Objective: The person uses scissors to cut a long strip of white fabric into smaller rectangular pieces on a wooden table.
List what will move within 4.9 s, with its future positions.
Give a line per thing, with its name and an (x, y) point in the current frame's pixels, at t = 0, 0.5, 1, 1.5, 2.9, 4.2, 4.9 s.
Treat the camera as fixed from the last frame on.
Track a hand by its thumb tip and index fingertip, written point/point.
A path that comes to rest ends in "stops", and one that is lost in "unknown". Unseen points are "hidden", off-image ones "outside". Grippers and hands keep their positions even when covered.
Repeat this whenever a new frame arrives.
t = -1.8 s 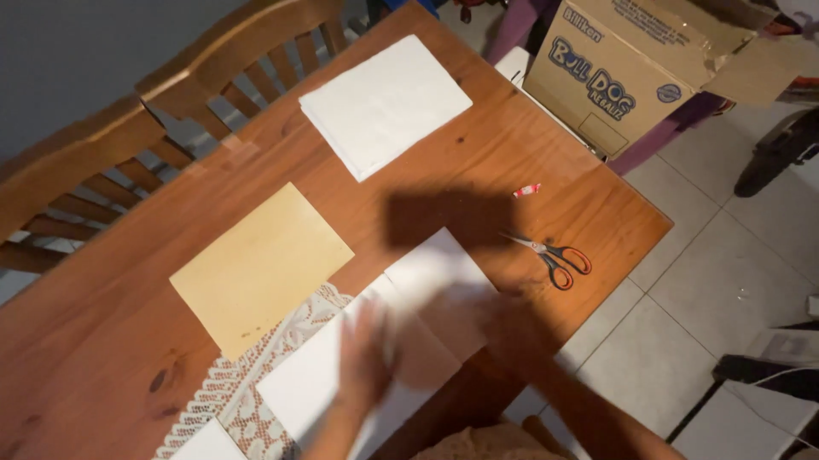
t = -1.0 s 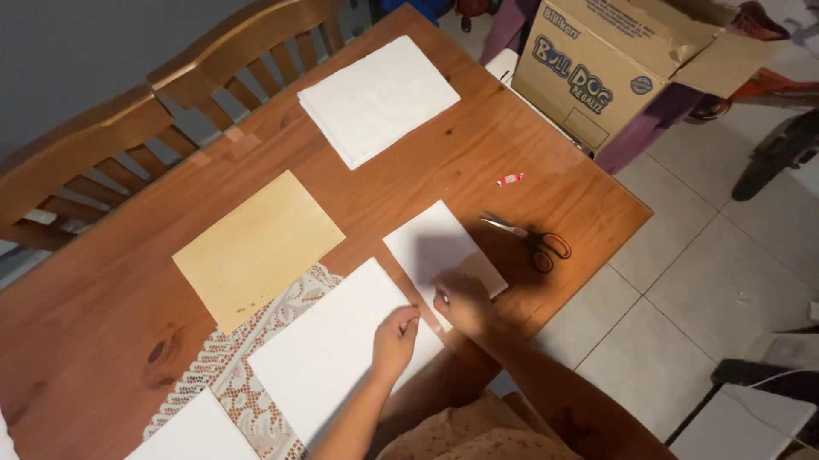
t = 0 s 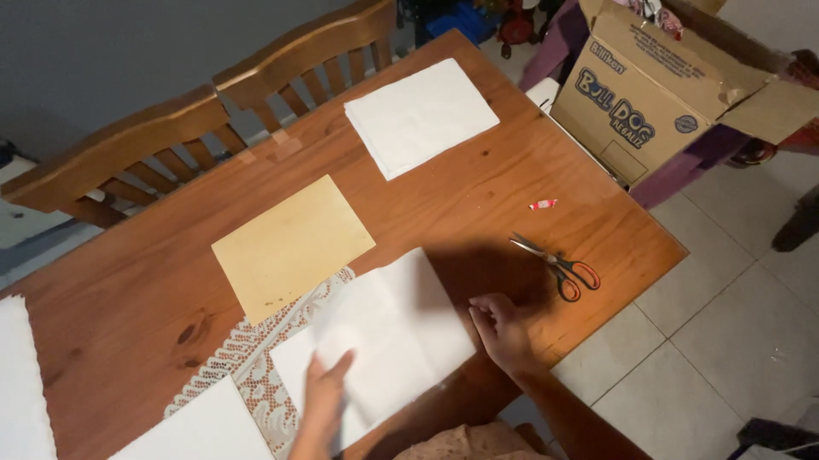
creased white fabric piece: (390, 339) (365, 353) (362, 357) (362, 359) (366, 364) hidden hidden
white fabric rectangle: (205, 429) (205, 429) (205, 429) (205, 429) outside (360, 360) (363, 358)
left hand: (353, 350)/(326, 345) (303, 382)/(300, 402) (297, 396)/(294, 398) (298, 399)/(285, 396) outside (295, 375)/(279, 371) (301, 406)/(262, 389)
right hand: (473, 311)/(470, 304) (430, 325)/(441, 319) (434, 326)/(442, 326) (436, 329)/(442, 329) (242, 432)/(258, 446) (414, 310)/(427, 303) (423, 322)/(436, 329)

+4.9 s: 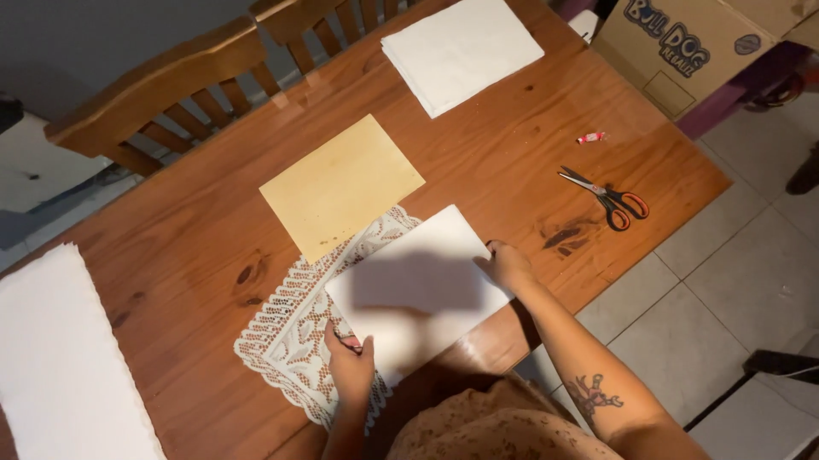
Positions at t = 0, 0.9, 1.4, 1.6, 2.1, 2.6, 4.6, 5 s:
white fabric rectangle: (417, 293) (431, 289) (503, 184) (504, 78) (469, 36) (477, 6) (493, 83) (493, 83)
red and white wrapped candy: (590, 138) (590, 138) (590, 138) (590, 138) (590, 138) (590, 138) (454, 451) outside
left hand: (367, 336)/(326, 323) (388, 318)/(349, 306) unknown
right hand: (475, 257)/(488, 263) (480, 253)/(481, 245) (537, 178)/(530, 176) (539, 78)/(532, 80) (499, 37)/(504, 35) (504, 42)/(517, 40) (468, 435)/(470, 441) outside

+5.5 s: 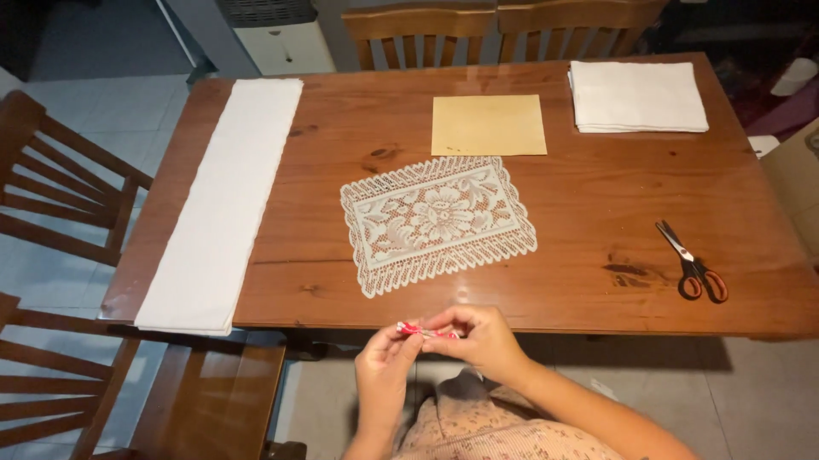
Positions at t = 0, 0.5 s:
red and white wrapped candy: (427, 331) (420, 355)
left hand: (419, 336)/(419, 328) (435, 348)/(422, 346)
right hand: (426, 346)/(425, 328) (430, 347)/(428, 350)

